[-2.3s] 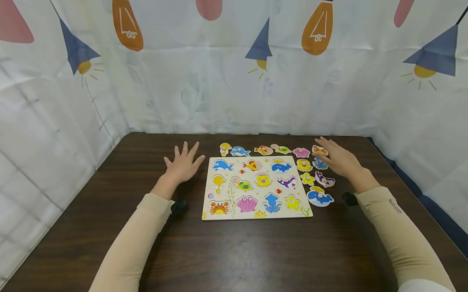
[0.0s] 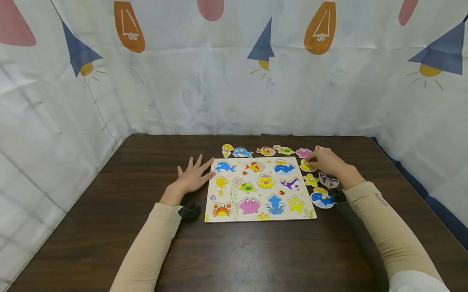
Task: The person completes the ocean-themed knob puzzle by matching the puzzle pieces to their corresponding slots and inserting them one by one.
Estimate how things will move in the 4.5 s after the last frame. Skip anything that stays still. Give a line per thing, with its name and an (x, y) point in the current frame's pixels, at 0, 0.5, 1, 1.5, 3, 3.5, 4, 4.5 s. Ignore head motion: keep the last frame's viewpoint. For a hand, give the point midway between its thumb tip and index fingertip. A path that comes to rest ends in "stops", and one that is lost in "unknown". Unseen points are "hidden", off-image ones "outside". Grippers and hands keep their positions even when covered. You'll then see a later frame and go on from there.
yellow octopus puzzle piece: (307, 165) (305, 162) (296, 163) (285, 166) (266, 181) stops
right hand: (302, 165) (300, 162) (289, 163) (279, 166) (258, 181) (257, 183) (257, 183) (264, 174)

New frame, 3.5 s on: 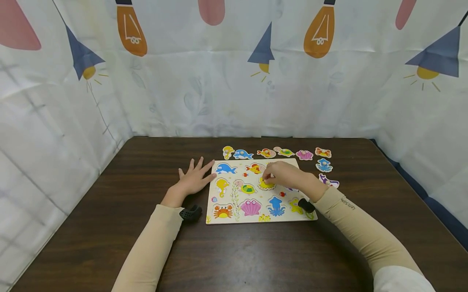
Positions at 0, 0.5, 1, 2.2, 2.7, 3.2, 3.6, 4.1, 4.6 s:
yellow starfish puzzle piece: (311, 182) (311, 182) (311, 182) (311, 182) (310, 182) (310, 182) (310, 181) (308, 186) (301, 197)
right hand: (258, 184) (257, 184) (265, 176) (305, 181) (305, 183) (304, 184) (305, 183) (301, 187) (295, 198)

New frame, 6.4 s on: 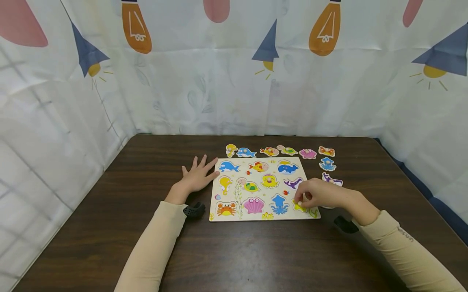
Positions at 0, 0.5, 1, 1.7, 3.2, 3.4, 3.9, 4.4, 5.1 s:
blue whale puzzle piece with yellow spout: (328, 201) (328, 201) (328, 201) (328, 201) (328, 190) (326, 186) (315, 172) (303, 169) (288, 168)
right hand: (292, 208) (293, 205) (304, 196) (321, 199) (325, 193) (324, 188) (312, 173) (299, 169) (284, 169)

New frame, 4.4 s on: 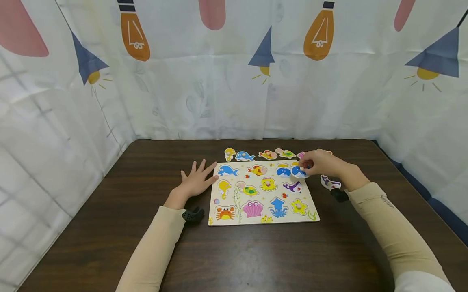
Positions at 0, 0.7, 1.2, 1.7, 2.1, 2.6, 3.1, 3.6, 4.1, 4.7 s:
blue whale puzzle piece with yellow spout: (301, 171) (286, 171) stops
right hand: (297, 171) (283, 171) (280, 171) (280, 172) (279, 172) (285, 170) (303, 172) (318, 177) (323, 184) (324, 186)

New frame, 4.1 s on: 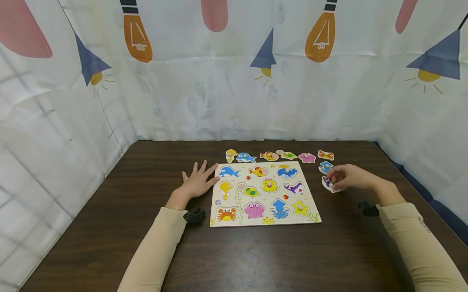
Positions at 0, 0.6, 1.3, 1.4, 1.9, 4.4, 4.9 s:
purple dolphin puzzle piece: (331, 184) (331, 184) (326, 178) (323, 177) (311, 177) (294, 188) (294, 188)
right hand: (325, 185) (325, 188) (323, 182) (321, 181) (309, 181) (289, 194) (300, 178)

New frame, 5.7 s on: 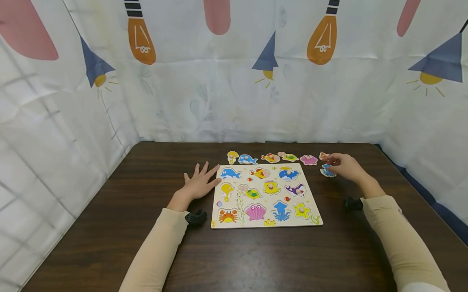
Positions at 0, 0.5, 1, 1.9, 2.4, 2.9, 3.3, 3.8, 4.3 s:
blue squid puzzle piece: (328, 170) (328, 170) (328, 171) (326, 172) (322, 170) (314, 174) (305, 181) (292, 192) (283, 206)
right hand: (321, 165) (323, 169) (323, 170) (322, 172) (317, 169) (309, 173) (298, 181) (286, 193) (278, 205)

